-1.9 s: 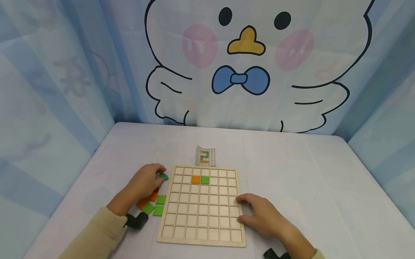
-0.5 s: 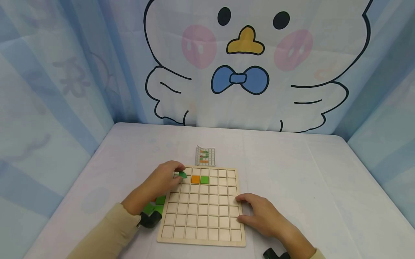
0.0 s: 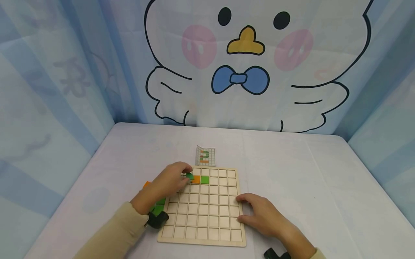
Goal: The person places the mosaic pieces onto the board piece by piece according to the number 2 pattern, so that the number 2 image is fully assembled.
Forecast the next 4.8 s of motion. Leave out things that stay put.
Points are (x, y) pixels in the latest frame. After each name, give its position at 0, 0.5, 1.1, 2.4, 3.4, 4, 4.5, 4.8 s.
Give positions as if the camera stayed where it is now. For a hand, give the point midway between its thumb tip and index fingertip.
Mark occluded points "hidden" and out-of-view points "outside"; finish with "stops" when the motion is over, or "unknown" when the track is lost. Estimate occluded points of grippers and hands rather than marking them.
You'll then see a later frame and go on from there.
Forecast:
dark green quarter-circle tile: (190, 176) (198, 175) (205, 176) (214, 180) stops
left hand: (193, 174) (201, 174) (208, 175) (217, 178) (217, 179) (217, 179) (216, 179) (212, 178)

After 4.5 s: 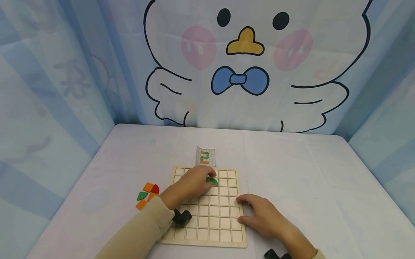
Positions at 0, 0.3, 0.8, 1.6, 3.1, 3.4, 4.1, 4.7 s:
left hand: (216, 179) (212, 179) (198, 177) (178, 176) (155, 183) (155, 184) stops

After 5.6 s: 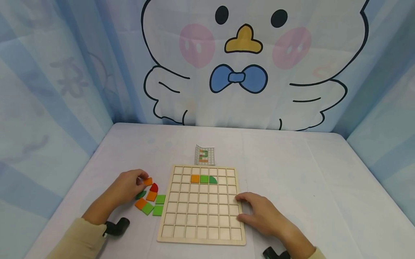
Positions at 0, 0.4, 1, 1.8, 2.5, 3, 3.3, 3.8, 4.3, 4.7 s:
orange square tile: (148, 181) (150, 179) (158, 179) (162, 191) (162, 190) (162, 190) (162, 190) (162, 186) (165, 189) (165, 189)
left hand: (150, 182) (153, 180) (159, 178) (164, 186) (164, 188) (164, 190) (164, 191) (164, 186) stops

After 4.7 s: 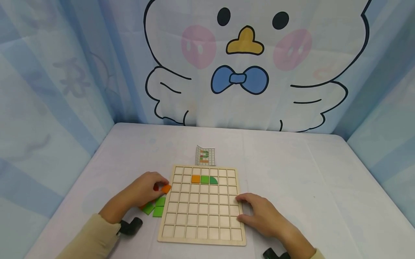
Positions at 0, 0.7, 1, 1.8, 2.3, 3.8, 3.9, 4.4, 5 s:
orange square tile: (166, 189) (165, 184) (168, 182) (180, 182) (192, 182) (213, 185) stops
left hand: (168, 187) (169, 184) (171, 182) (183, 181) (193, 182) (214, 185) (214, 185) (216, 185) (217, 187)

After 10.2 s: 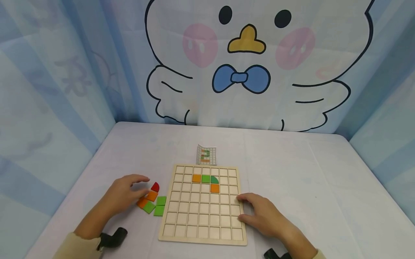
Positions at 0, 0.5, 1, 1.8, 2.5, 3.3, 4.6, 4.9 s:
dark green quarter-circle tile: (143, 193) (143, 193) (143, 190) (144, 189) (145, 186) (157, 184) (189, 188) (194, 190)
left hand: (153, 186) (147, 189) (146, 190) (146, 191) (146, 186) (159, 184) (191, 189) (195, 190)

